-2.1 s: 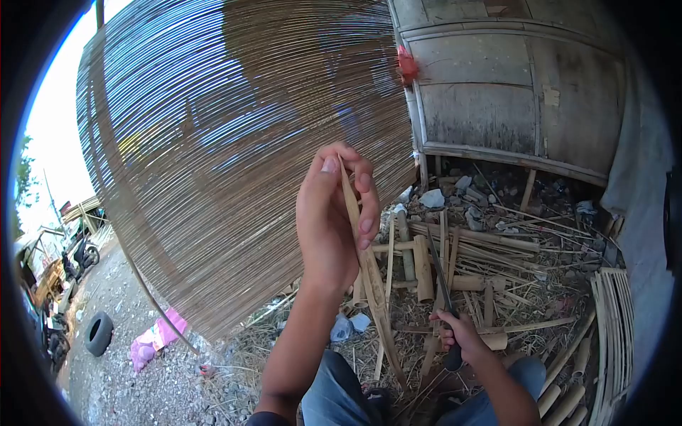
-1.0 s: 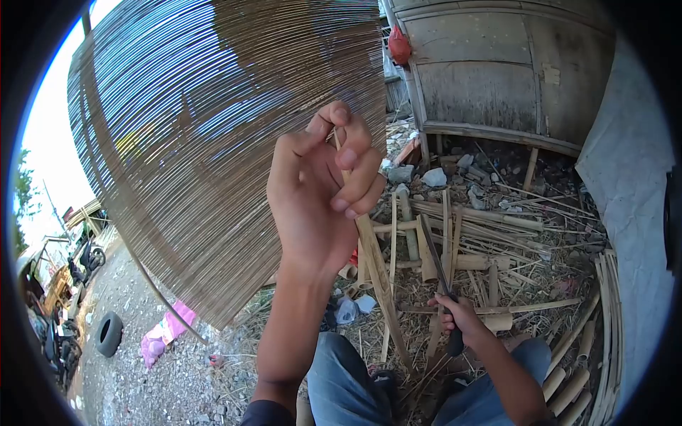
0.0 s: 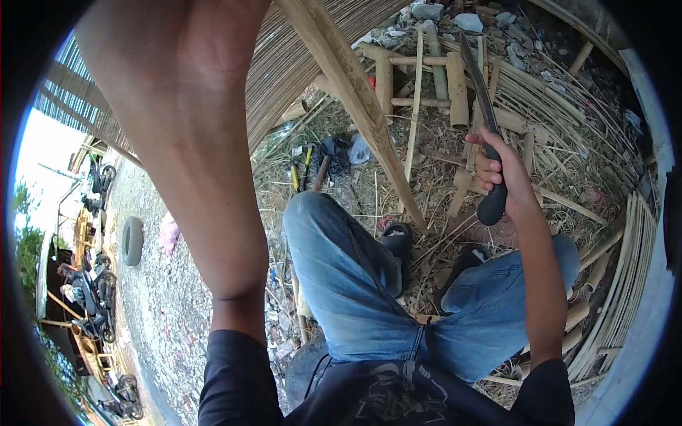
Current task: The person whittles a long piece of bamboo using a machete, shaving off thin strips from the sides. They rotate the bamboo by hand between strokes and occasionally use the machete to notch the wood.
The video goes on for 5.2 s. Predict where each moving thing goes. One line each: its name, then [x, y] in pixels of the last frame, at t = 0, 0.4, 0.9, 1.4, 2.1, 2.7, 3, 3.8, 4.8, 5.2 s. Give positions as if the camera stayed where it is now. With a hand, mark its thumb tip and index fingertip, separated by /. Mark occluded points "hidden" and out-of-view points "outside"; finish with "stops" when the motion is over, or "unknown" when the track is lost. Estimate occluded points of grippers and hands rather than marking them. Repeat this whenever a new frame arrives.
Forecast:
long pointed bamboo strip: [350, 80] [384, 65] [401, 58] [415, 56] [437, 53] [444, 66] [527, 98] [530, 94] [509, 71] [502, 68]
black-handled machete: [489, 119] [501, 125] [493, 125] [497, 126] [500, 126] [511, 89] [570, 68] [478, 84] [468, 81] [450, 115]
right hand: [485, 131]/[469, 141] [501, 139]/[484, 149] [494, 138]/[479, 148] [497, 140]/[482, 150] [500, 141]/[483, 154] [481, 150]/[489, 131] [504, 129]/[504, 128] [507, 141]/[521, 141] [504, 133]/[530, 136] [487, 152]/[516, 145]

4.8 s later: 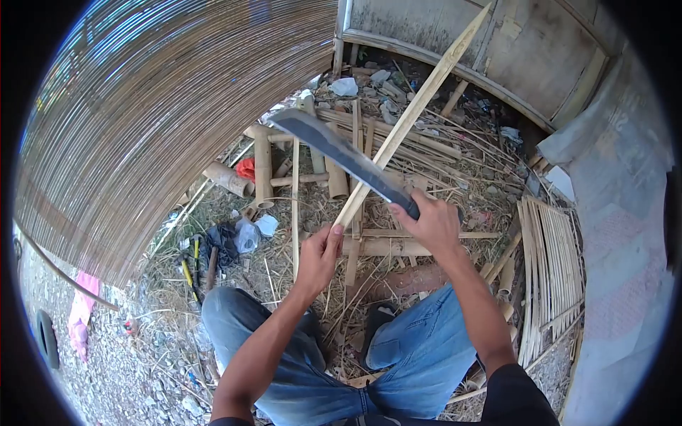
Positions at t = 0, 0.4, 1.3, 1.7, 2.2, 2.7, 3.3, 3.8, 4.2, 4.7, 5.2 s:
long pointed bamboo strip: [392, 144] [386, 142] [368, 142] [402, 143] [417, 167] [414, 166] [413, 162] [418, 165] [425, 168] [427, 162] [433, 165]
black-handled machete: [352, 162] [336, 197] [532, 182] [396, 157] [340, 220] [375, 163] [399, 153] [410, 157] [464, 144] [505, 144] [365, 238]
left hand: [337, 225]/[336, 249] [339, 220]/[339, 242] [318, 222]/[320, 245] [343, 224]/[345, 245] [355, 240]/[350, 243] [356, 237]/[348, 243] [353, 239]/[344, 247] [349, 243]/[341, 251] [349, 246]/[340, 256] [342, 248]/[332, 267] [354, 251]/[347, 258]
right hand: [392, 206]/[416, 200] [377, 226]/[404, 211] [529, 182]/[510, 198] [430, 208]/[448, 198] [377, 239]/[404, 219] [403, 212]/[429, 204] [422, 197]/[441, 198] [436, 200]/[454, 201] [469, 189]/[481, 195] [491, 186]/[494, 198] [398, 250]/[423, 232]

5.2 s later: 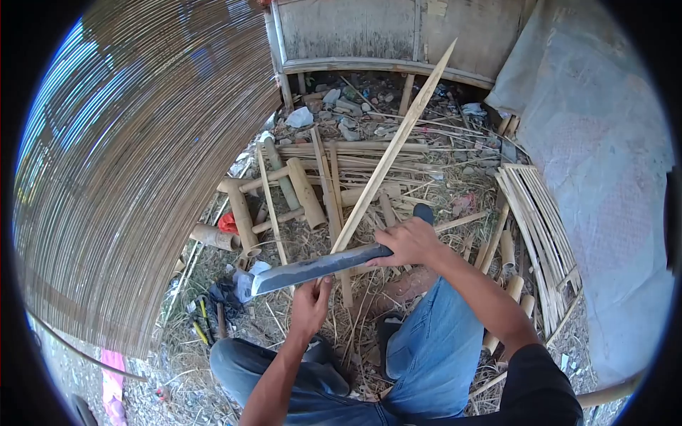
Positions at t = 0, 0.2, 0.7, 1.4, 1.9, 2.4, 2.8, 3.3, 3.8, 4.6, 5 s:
long pointed bamboo strip: [380, 173] [374, 173] [344, 170] [345, 159] [350, 151] [363, 153] [349, 160] [355, 156] [376, 195] [325, 196] [303, 200]
black-handled machete: [336, 262] [323, 264] [335, 197] [336, 212] [336, 234] [353, 218] [475, 132] [329, 158] [389, 118] [295, 250] [265, 229]
left hand: [328, 277]/[327, 284] [327, 275]/[332, 277] [309, 266]/[316, 285] [308, 266]/[315, 287] [313, 260]/[318, 282] [318, 264]/[323, 286] [310, 268]/[316, 287] [330, 262]/[339, 269] [361, 307]/[367, 305] [322, 270]/[330, 291] [298, 267]/[310, 281]
right hand: [370, 264]/[390, 239] [362, 266]/[383, 241] [373, 220]/[395, 206] [374, 233]/[395, 215] [378, 229]/[395, 211] [390, 228]/[408, 213] [467, 170]/[457, 184] [350, 222]/[360, 218] [373, 179]/[381, 191] [333, 271]/[359, 258] [315, 262]/[335, 245]

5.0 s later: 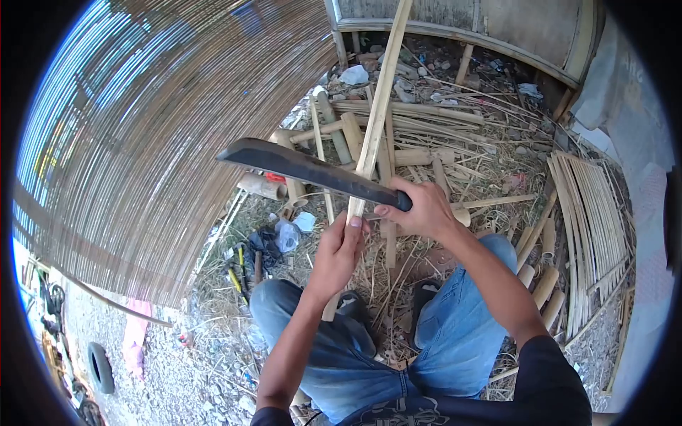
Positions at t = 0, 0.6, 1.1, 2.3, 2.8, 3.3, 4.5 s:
long pointed bamboo strip: [370, 149] [311, 270] [308, 276] [301, 268] [305, 269] [304, 255] [296, 258]
black-handled machete: [325, 176] [290, 302] [287, 306] [295, 303] [294, 245] [303, 288] [298, 280]
left hand: [357, 216]/[367, 233] [319, 335]/[334, 350] [316, 337]/[329, 350] [312, 335]/[326, 351] [313, 341]/[326, 357] [311, 339]/[324, 356] [308, 344]/[318, 364]
right hand: [375, 214]/[395, 200] [327, 313]/[349, 289] [325, 311]/[347, 288] [334, 304]/[353, 282] [329, 274]/[350, 257] [339, 277]/[360, 260] [335, 292]/[354, 270]

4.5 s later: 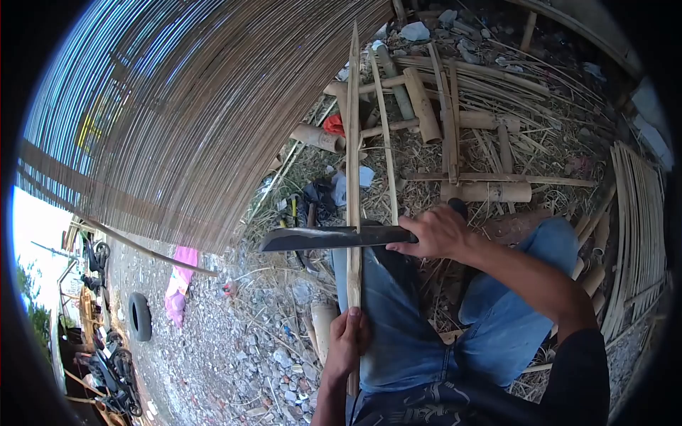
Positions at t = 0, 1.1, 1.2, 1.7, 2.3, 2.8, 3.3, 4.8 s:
long pointed bamboo strip: [353, 213] [368, 221] [368, 222] [372, 226] [372, 231] [378, 236] [382, 228] [399, 176]
black-handled machete: [352, 236] [371, 189] [357, 274] [368, 273] [387, 181] [388, 190] [395, 171] [477, 88]
left hand: [353, 306]/[360, 327] [357, 326]/[362, 348] [355, 327]/[360, 349] [346, 352]/[355, 369] [349, 367]/[356, 384] [347, 374]/[355, 380] [344, 368]/[353, 372] [387, 298]/[395, 315]
right hand: [390, 254]/[412, 231] [408, 210]/[430, 199] [398, 257]/[415, 234] [401, 262]/[416, 236] [419, 202]/[440, 188] [420, 216]/[437, 196] [432, 194]/[446, 180] [489, 130]/[484, 163]

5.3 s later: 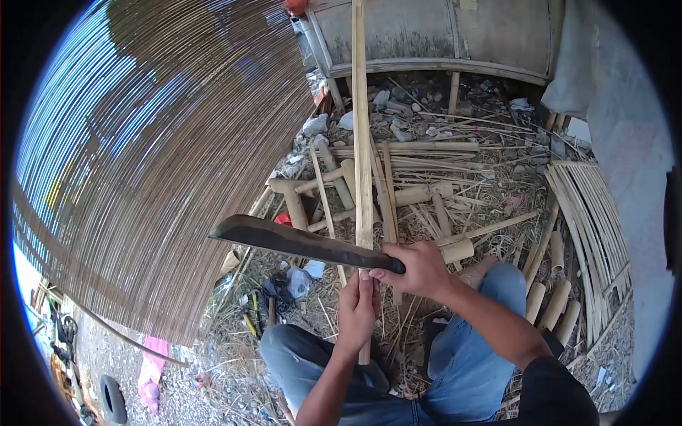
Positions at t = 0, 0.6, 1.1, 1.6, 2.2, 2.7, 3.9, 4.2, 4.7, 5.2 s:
long pointed bamboo strip: [363, 170] [373, 193] [367, 207] [279, 199] [255, 232] [266, 290] [385, 284] [380, 264] [366, 277] [367, 271]
black-handled machete: [320, 248] [336, 259] [335, 251] [369, 210] [327, 245] [341, 261] [382, 184] [364, 226] [345, 270] [350, 259]
left hand: [366, 271]/[376, 284] [373, 277]/[379, 289] [374, 283]/[382, 292] [348, 267]/[358, 266] [307, 269]/[311, 270] [284, 294]/[280, 276] [382, 297]/[392, 306] [378, 284]/[392, 281] [366, 285]/[372, 299] [365, 279]/[371, 292]
right hand: [373, 276]/[390, 256] [377, 276]/[398, 261] [379, 274]/[401, 256] [377, 269]/[379, 271] [379, 284]/[385, 266] [404, 275]/[410, 261] [412, 227]/[421, 207] [402, 245]/[419, 234] [380, 280]/[395, 264] [389, 265]/[405, 246]

